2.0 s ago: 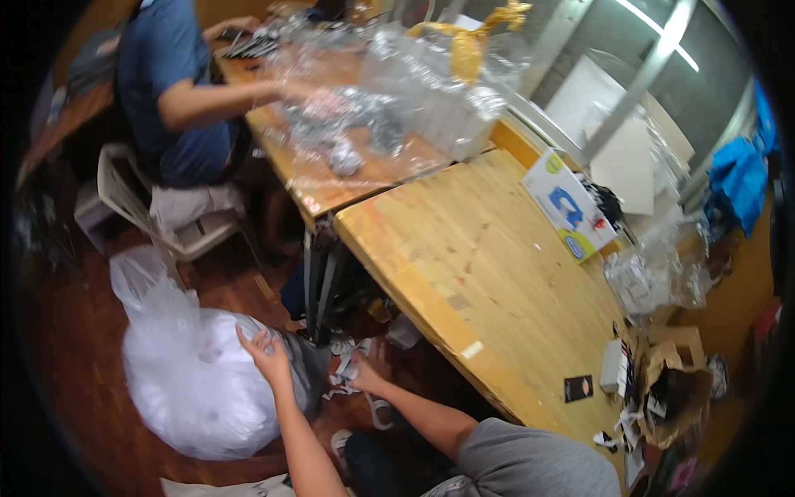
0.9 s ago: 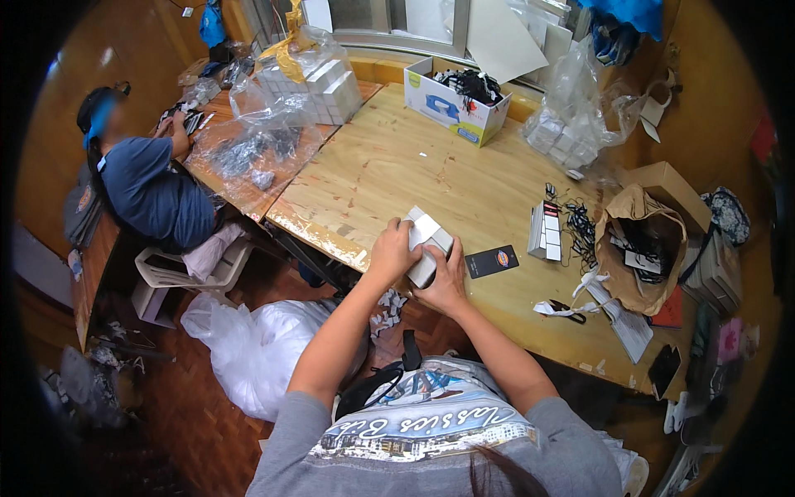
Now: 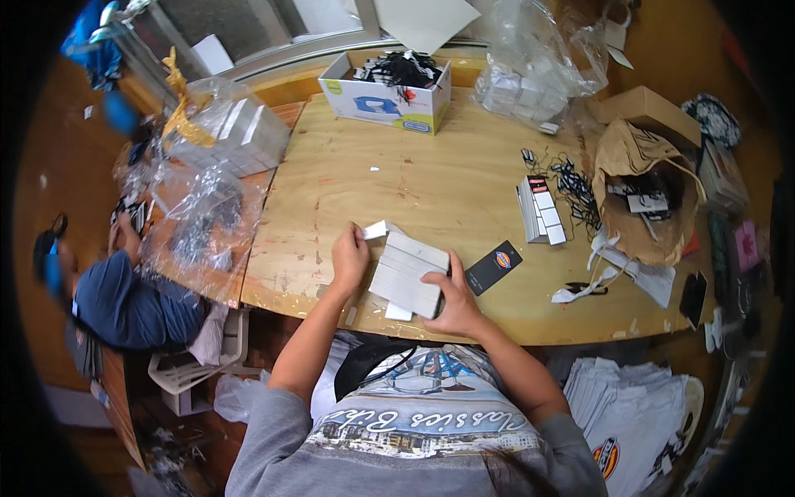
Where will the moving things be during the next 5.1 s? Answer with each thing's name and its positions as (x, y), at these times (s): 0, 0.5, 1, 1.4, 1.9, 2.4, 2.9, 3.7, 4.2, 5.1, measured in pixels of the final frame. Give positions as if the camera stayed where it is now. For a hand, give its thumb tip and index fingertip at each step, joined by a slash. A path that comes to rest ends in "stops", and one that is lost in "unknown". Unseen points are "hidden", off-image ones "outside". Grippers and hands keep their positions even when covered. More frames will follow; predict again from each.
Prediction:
stack of black Dickies hang tags: (409, 273) (479, 239) (502, 251) (495, 251) stops
white paper band: (378, 232) (340, 210) (333, 212) stops
clear plastic bag of small tag bundles: (534, 68) (534, 68) (534, 68) (534, 68) (534, 68) (529, 68) (526, 74) (537, 85) (537, 78) (546, 81)
left hand: (357, 236)/(357, 237) (346, 215)/(335, 193) (461, 229)/(466, 237) (482, 235)/(466, 235) (465, 233)/(454, 231) (426, 242)/(408, 221) (425, 247)/(409, 227) unknown
right hand: (424, 313)/(428, 275) (505, 255)/(498, 244) (488, 289)/(484, 277) (473, 312)/(491, 283) (545, 234)/(557, 206) (521, 57)/(516, 56) (516, 48)/(513, 43) (524, 86)/(507, 84) (540, 73)/(536, 58) (555, 87)/(539, 71)

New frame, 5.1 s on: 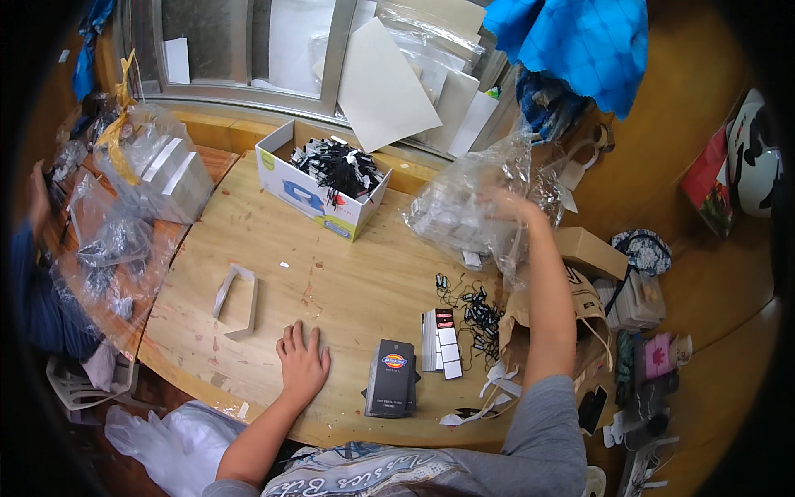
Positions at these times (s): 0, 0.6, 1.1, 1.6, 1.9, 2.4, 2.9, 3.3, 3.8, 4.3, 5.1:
clear plastic bag of small tag bundles: (482, 205) (485, 201) (477, 205) (477, 213) (489, 218) (497, 222) (499, 222) (499, 221) (492, 214) stops
bundle wrapped in crumpled printed paper: hidden hidden hidden hidden hidden (461, 234) (467, 231) (526, 186) (577, 295) (304, 418) (289, 393)
left hand: (325, 352)/(314, 330) (328, 352)/(315, 331) (326, 351)/(315, 330) (325, 352)/(314, 331) (326, 352)/(316, 331) (331, 353)/(319, 332) (333, 355)/(322, 333) (330, 353)/(320, 332) (326, 347)/(317, 327) (299, 430)/(301, 385) (275, 387)/(288, 376)
right hand: (489, 215)/(478, 194) (502, 185)/(500, 181) (458, 194)/(453, 189) (453, 208)/(450, 195) (452, 222)/(451, 207) (467, 246)/(474, 216) (481, 236)/(479, 211) (539, 196)/(544, 168) (592, 318)/(623, 285) (313, 416)/(317, 394) (304, 394)/(304, 386)

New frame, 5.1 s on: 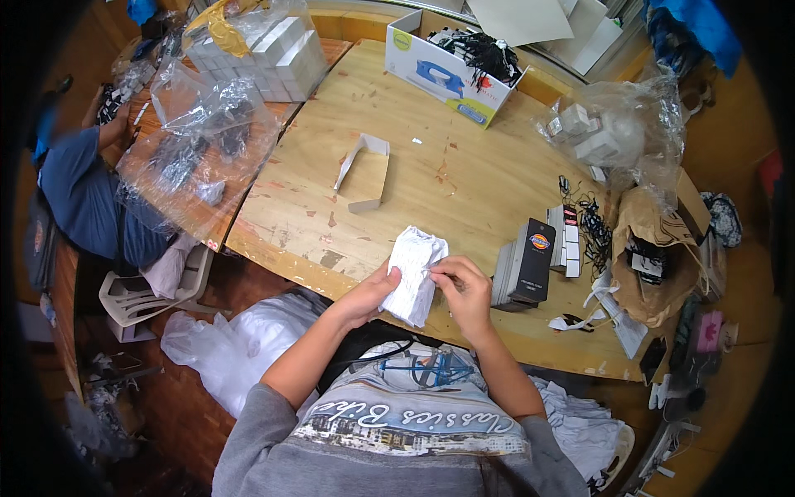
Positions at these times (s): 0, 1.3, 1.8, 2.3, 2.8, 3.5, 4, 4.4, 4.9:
bundle wrapped in crumpled printed paper: (414, 275) (406, 270) (414, 291) (415, 297) (409, 295) (402, 279) (413, 282) (409, 287) (428, 237)
left hand: (401, 267)/(408, 258) (415, 304)/(382, 251) (425, 301)/(391, 271) (422, 297)/(390, 280) (426, 297)/(385, 271) (429, 304)/(377, 252) (432, 300)/(405, 242) (423, 300)/(407, 242) (427, 264)/(441, 225)
right hand: (432, 276)/(435, 267) (414, 289)/(430, 246) (443, 296)/(434, 284) (450, 320)/(429, 318) (444, 321)/(421, 317) (435, 311)/(428, 301) (440, 294)/(440, 280) (431, 292)/(435, 283) (691, 181)/(689, 165)

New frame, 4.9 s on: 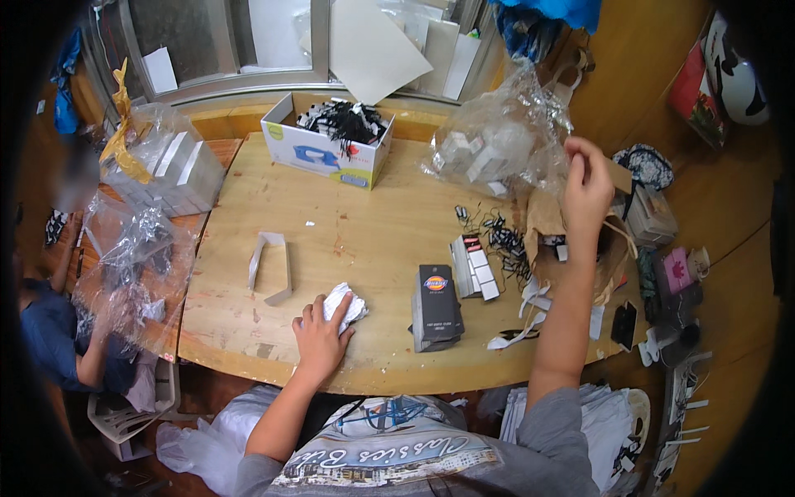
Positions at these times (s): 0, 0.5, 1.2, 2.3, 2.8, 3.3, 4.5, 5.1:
bundle wrapped in crumpled printed paper: (343, 307) (350, 278) (348, 278) (347, 261) stops
bundle wrapped in plain white paper: hidden hidden hidden (445, 288) (342, 361) (337, 379) (362, 356) (350, 354)
left hand: (349, 331)/(347, 295) (355, 303)/(351, 267) (355, 302)/(351, 267) (410, 330)/(375, 269) (365, 372)/(333, 325) (357, 383)/(330, 342) (370, 379)/(334, 324) (315, 360)/(315, 343)
right hand: (572, 161)/(565, 145) (479, 140)/(471, 130) (513, 134)/(506, 125) (439, 306)/(469, 253) (354, 394)/(343, 354) (348, 414)/(344, 377) (367, 379)/(382, 340) (367, 353)/(370, 317)

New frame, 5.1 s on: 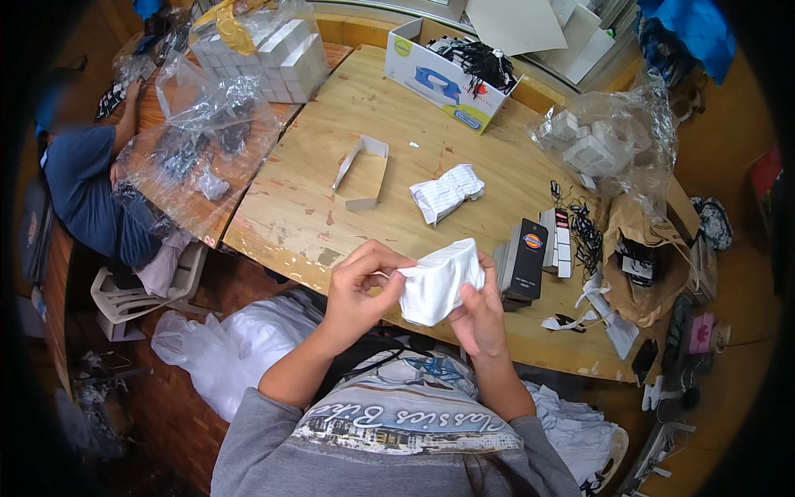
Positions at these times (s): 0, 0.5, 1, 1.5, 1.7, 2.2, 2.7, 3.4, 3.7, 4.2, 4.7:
bundle wrapped in plain white paper: (441, 283) (440, 286) (447, 289) (438, 278) (413, 260) (407, 257) (402, 265) (410, 265) (408, 267) (405, 267) (399, 260)
left hand: (403, 279)/(410, 261) (403, 297)/(408, 280) (431, 328)/(423, 306) (420, 282)/(424, 268) (401, 268)/(393, 249) (392, 265)/(386, 249) (387, 268)/(381, 255) (396, 273)/(388, 256) (395, 274)/(386, 258) (393, 271)/(384, 258) (385, 263)/(379, 250)
right hand: (460, 287)/(468, 252) (449, 302)/(474, 251) (470, 258)/(450, 246) (466, 266)/(460, 241) (570, 235)/(566, 215) (610, 127)/(601, 122) (595, 139)/(591, 137) (609, 141)/(609, 135) (595, 138)/(593, 135) (595, 135)/(594, 125) (662, 141)/(654, 131)

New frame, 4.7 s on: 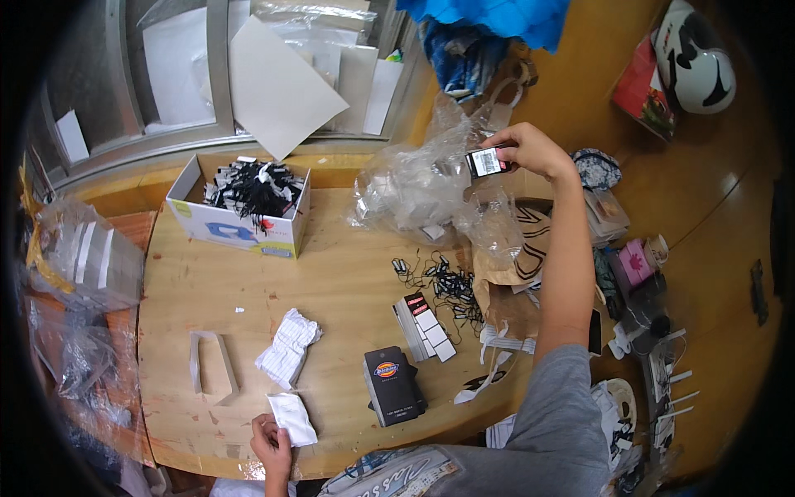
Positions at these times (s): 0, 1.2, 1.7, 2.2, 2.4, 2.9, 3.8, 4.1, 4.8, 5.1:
bundle wrapped in plain white paper: (292, 419) (298, 418) (300, 417) (298, 415) (297, 414) (297, 414) (312, 429) (320, 434) (309, 439) (291, 426)
small stack of barcode tags: (488, 162) (347, 284) (357, 289) (353, 301) (356, 308) (352, 324) (402, 449) (355, 446) (319, 437) (320, 424)
left hand: (282, 428)/(271, 419) (289, 429)/(277, 418) (292, 428)/(278, 418) (289, 426)/(277, 417) (288, 425)/(275, 416) (285, 423)/(276, 415) (307, 430)/(302, 430) (305, 430)/(301, 431) (328, 445)/(306, 427) (318, 438)/(322, 426)
right hand: (497, 157)/(484, 149) (357, 290)/(340, 286) (357, 287)/(345, 273) (355, 294)/(338, 287) (359, 300)/(343, 293) (353, 319)/(338, 315) (411, 456)/(408, 434) (365, 444)/(355, 429) (323, 435)/(317, 417) (415, 353)/(409, 336)

